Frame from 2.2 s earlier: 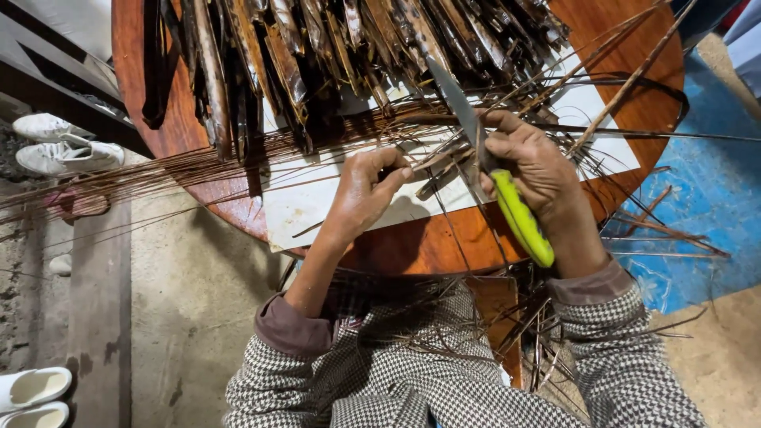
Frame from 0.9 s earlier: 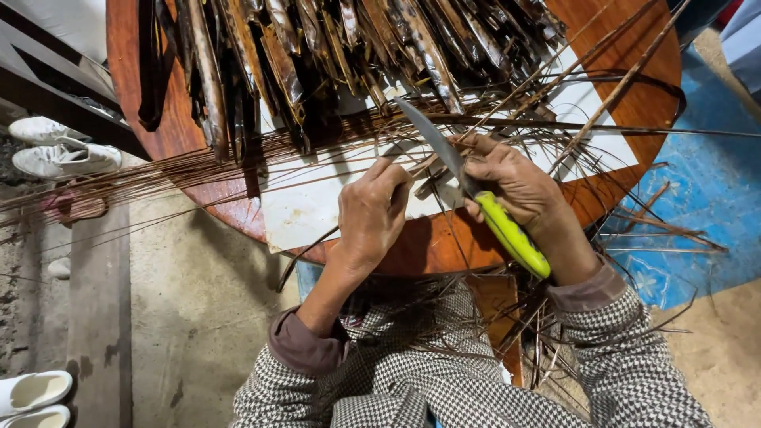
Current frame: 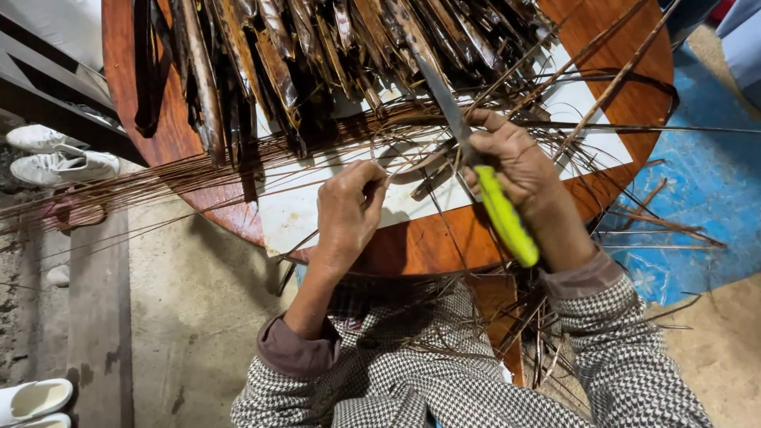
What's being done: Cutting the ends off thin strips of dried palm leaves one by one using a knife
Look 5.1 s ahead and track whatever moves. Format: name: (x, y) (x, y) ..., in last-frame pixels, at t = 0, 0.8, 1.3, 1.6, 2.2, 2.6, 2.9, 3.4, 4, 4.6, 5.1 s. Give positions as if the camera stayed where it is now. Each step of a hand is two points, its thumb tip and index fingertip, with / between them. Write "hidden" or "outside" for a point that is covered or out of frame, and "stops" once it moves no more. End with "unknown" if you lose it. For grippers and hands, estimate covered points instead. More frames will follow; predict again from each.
knife with lime green handle: (477, 163) (455, 188) (510, 145) (457, 209) (479, 180) (501, 161) (472, 168) (453, 162) (466, 161) (452, 179) (469, 163)
thin dried palm leaf strip: (430, 159) (417, 158) (419, 165) (415, 171) (413, 170) (399, 180) (384, 177) (395, 152) (380, 169) (391, 171) (391, 180)
left hand: (383, 182)/(386, 183) (404, 163)/(404, 163) (390, 186)/(391, 193) (401, 179)/(398, 175) (391, 177)/(391, 193) (372, 199)/(369, 210) (379, 178)/(379, 182) (399, 150)/(397, 151) (382, 174)/(382, 176) (397, 175)/(399, 180) (389, 186)/(389, 194)
right hand: (475, 137)/(466, 118) (444, 159)/(439, 133) (508, 124)/(502, 101) (446, 185)/(435, 155) (469, 157)/(460, 139) (495, 139)/(488, 120) (469, 144)/(468, 126) (444, 136)/(439, 112) (455, 140)/(446, 116) (441, 156)/(431, 136) (459, 142)/(453, 124)

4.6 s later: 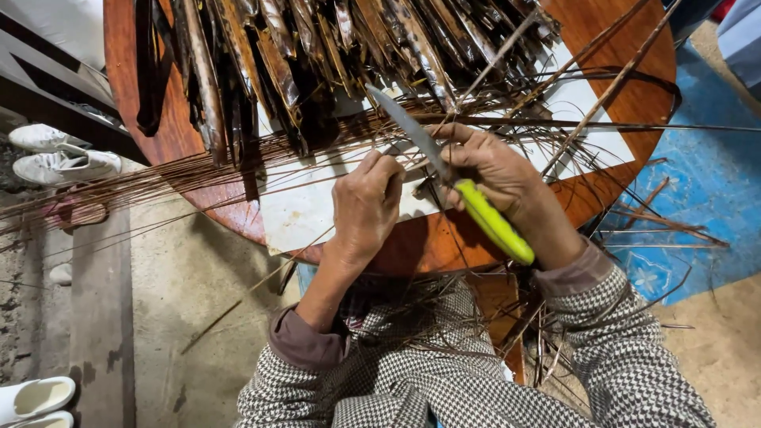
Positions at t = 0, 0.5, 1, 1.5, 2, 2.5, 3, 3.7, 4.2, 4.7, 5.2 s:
knife with lime green handle: (453, 178) (470, 162) (466, 188) (458, 197) (442, 192) (444, 179) (457, 159) (485, 174) (463, 209) (465, 204) (460, 181)
thin dried palm leaf strip: (392, 170) (392, 179) (388, 181) (389, 180) (403, 170) (401, 150) (398, 152) (382, 171) (377, 167) (388, 167) (378, 182)
left hand: (398, 174)/(400, 179) (390, 185)/(391, 193) (392, 181)/(394, 190) (395, 182)/(395, 185) (410, 175)/(411, 173) (405, 157)/(407, 158) (404, 157)/(405, 158) (389, 177)/(389, 174) (395, 164)/(396, 158) (407, 166)/(404, 171) (396, 165)/(404, 178)
right hand: (442, 155)/(432, 134) (460, 141)/(454, 123) (442, 161)/(435, 138) (441, 173)/(431, 147) (435, 167)/(436, 143) (436, 155)/(430, 130) (449, 134)/(446, 115) (484, 143)/(478, 125) (448, 185)/(432, 159) (451, 179)/(436, 156) (448, 157)/(440, 137)

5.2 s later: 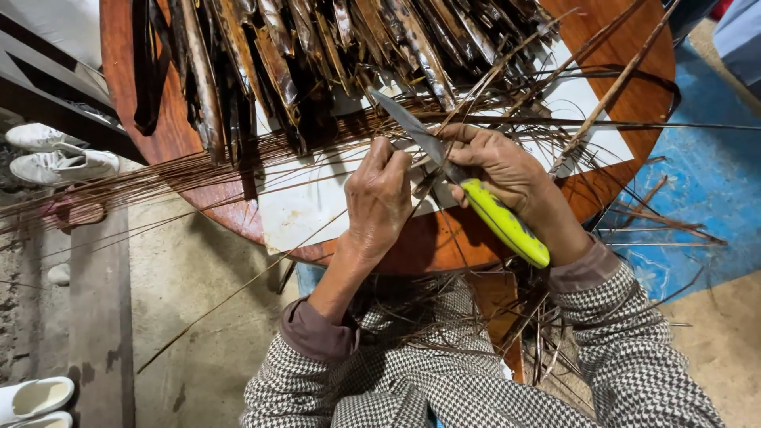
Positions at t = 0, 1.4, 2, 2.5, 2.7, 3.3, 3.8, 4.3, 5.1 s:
knife with lime green handle: (460, 180) (447, 197) (459, 156) (453, 149) (458, 142) (461, 153) (465, 223) (436, 193) (466, 162)
thin dried palm leaf strip: (378, 181) (368, 178) (380, 173) (367, 180) (366, 178) (353, 187) (343, 196) (349, 198) (337, 213)
left hand: (396, 164)/(405, 177) (391, 156)/(389, 163) (421, 153)/(416, 150) (401, 155)/(399, 156) (397, 155)/(400, 157) (381, 158)/(383, 159) (368, 156)/(372, 147) (388, 156)/(394, 129) (392, 157)/(392, 157)
right hand: (449, 155)/(440, 135) (433, 171)/(420, 142) (450, 133)/(444, 117) (441, 126)/(438, 112) (447, 119)/(446, 105) (452, 131)/(447, 114) (450, 199)/(440, 184) (424, 169)/(410, 146) (453, 142)/(447, 118)

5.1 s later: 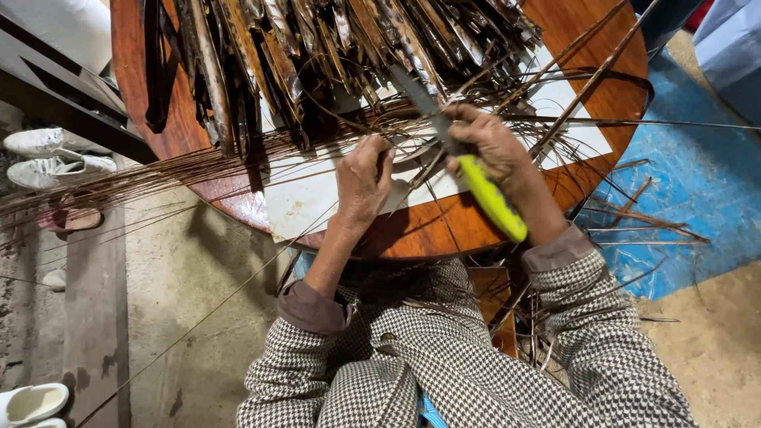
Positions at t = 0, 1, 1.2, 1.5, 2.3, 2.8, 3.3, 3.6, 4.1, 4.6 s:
knife with lime green handle: (459, 153) (453, 156) (439, 168) (436, 174) (476, 216) (440, 199) (442, 193) (449, 184) (483, 155) (476, 228)
thin dried palm leaf strip: (339, 202) (349, 190) (351, 188) (355, 190) stops
left hand: (390, 150)/(390, 150) (395, 157)/(395, 162) (399, 156)/(397, 148) (408, 158)/(403, 155) (384, 151)/(386, 145) (394, 163)/(398, 152) (407, 164)/(410, 151) (407, 165)/(410, 158) (404, 164)/(408, 164) (394, 152)/(395, 151)
right hand: (446, 134)/(441, 113) (448, 133)/(443, 116) (435, 142)/(426, 124) (429, 148)/(423, 130) (466, 194)/(459, 178) (429, 173)/(422, 143) (428, 172)/(423, 149) (436, 162)/(430, 144) (474, 130)/(472, 111) (464, 204)/(451, 187)

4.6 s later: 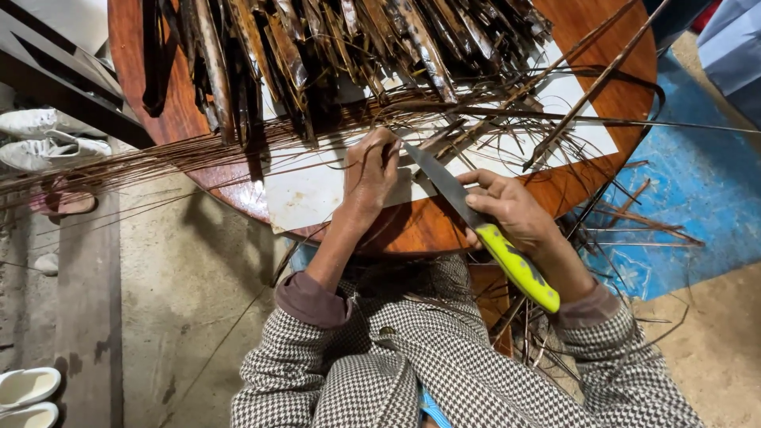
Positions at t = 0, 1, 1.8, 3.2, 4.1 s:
knife with lime green handle: (479, 225) (454, 187) (491, 161) (469, 167) (453, 189)
left hand: (398, 144)/(400, 143) (414, 153)/(411, 154) (411, 150)/(410, 141) (421, 157)/(426, 154) (405, 161)/(404, 162)
right hand: (468, 200)/(456, 183) (441, 164)/(429, 141) (485, 135)/(482, 110) (458, 140)/(453, 114) (436, 165)/(419, 138)

